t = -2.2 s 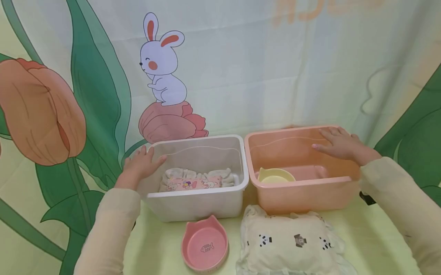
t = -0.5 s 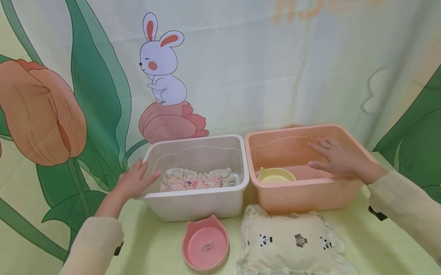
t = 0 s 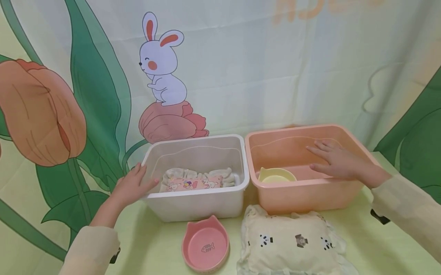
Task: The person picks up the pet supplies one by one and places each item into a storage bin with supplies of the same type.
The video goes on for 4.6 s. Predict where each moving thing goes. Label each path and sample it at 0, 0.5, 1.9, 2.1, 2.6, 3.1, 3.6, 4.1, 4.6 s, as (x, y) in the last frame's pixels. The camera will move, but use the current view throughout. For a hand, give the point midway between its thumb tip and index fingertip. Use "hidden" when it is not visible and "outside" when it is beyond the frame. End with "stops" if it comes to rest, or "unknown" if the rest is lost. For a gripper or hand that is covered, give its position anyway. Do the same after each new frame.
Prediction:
right hand: (294, 155) (294, 157) (290, 167) (288, 170) (284, 174) (280, 180) (278, 186) (276, 191) (275, 196)

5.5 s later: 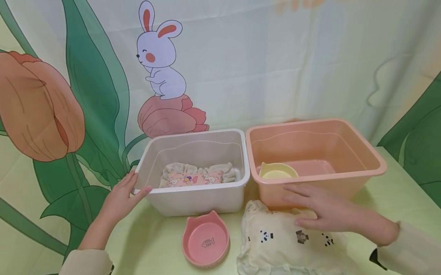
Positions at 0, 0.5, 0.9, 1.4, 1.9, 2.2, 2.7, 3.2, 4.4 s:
right hand: (275, 201) (275, 204) (276, 206) (277, 210) (277, 213) (278, 216) (278, 217) stops

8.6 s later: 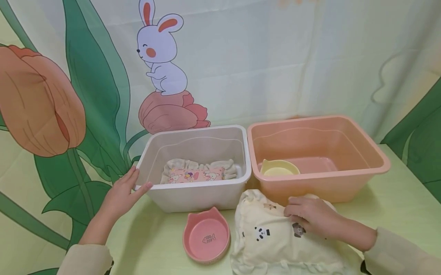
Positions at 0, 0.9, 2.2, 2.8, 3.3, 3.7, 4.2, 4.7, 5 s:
cream ruffled pillow with panda print: (290, 235) (287, 231) (282, 227) (279, 224) (275, 219) (271, 211) (263, 203) (256, 193) (251, 190)
right hand: (275, 209) (272, 204) (265, 200) (262, 195) (260, 190) (256, 183) (250, 176) (245, 168) (241, 165)

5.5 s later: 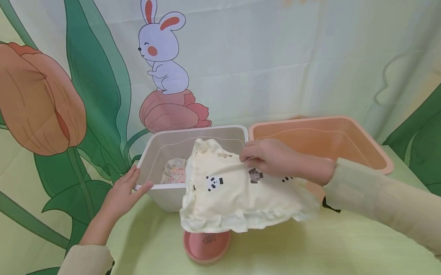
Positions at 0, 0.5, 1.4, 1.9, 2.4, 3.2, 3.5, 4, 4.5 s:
cream ruffled pillow with panda print: (248, 185) (240, 178) (231, 170) (227, 168) (221, 164) (216, 159) (213, 156) (209, 152) hidden
right hand: (238, 162) (232, 156) (223, 149) (220, 148) (215, 145) (213, 141) (210, 139) (208, 136) unknown

